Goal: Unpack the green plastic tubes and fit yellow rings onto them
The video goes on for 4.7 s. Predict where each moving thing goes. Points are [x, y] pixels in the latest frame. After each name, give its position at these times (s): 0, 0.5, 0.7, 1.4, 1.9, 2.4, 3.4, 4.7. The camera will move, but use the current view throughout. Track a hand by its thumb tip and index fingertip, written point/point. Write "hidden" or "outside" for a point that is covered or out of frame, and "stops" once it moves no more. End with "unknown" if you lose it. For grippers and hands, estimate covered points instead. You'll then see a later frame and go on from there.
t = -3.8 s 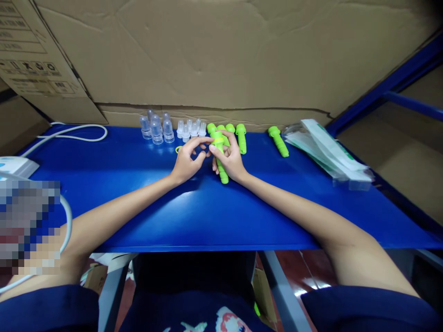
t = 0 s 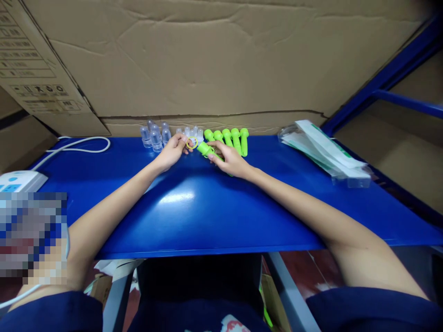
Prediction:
green plastic tube: [212, 154] [208, 160] [206, 161] [205, 161] [209, 162] [225, 167] stops
yellow ring: [192, 143] [195, 155] [197, 157] [197, 147] [203, 143] [209, 141] stops
left hand: [190, 135]/[189, 144] [198, 150]/[195, 158] [197, 153]/[196, 159] [110, 185]/[91, 168] [180, 168]/[168, 143] [203, 134]/[208, 132] [208, 149]/[206, 144] [208, 149]/[208, 140]
right hand: [205, 156]/[202, 148] [201, 167]/[195, 145] [201, 168]/[192, 149] [201, 168]/[195, 152] [200, 165]/[200, 150] [202, 160]/[203, 147] [207, 153]/[205, 137] [209, 150]/[211, 144]

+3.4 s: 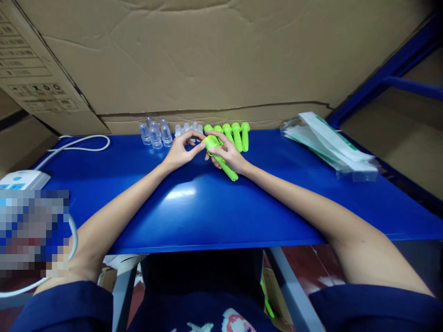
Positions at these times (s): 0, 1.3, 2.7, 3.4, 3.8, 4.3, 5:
right hand: [206, 149]/[205, 133] [208, 146]/[211, 140] [209, 145]/[219, 143] [213, 145]/[219, 140] [212, 145]/[215, 136] [212, 144]/[218, 136] [210, 146]/[217, 140]

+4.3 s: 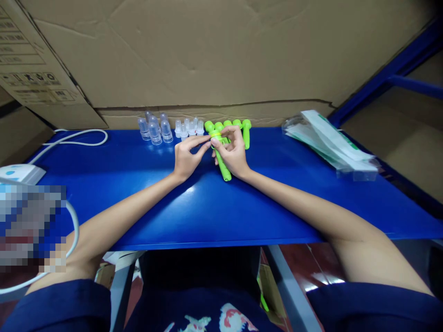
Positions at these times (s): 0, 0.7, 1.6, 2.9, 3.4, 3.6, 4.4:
left hand: [211, 143]/[213, 136] [210, 145]/[208, 141] [213, 146]/[212, 141] [219, 153]/[207, 143] [217, 152]/[210, 142] [217, 151]/[210, 142] [211, 141]/[206, 138]
right hand: [213, 140]/[219, 132] [211, 142]/[218, 136] [223, 135]/[219, 135] [220, 137]/[219, 137] [223, 137]/[218, 133] [222, 136]/[219, 135] [206, 147]/[215, 137]

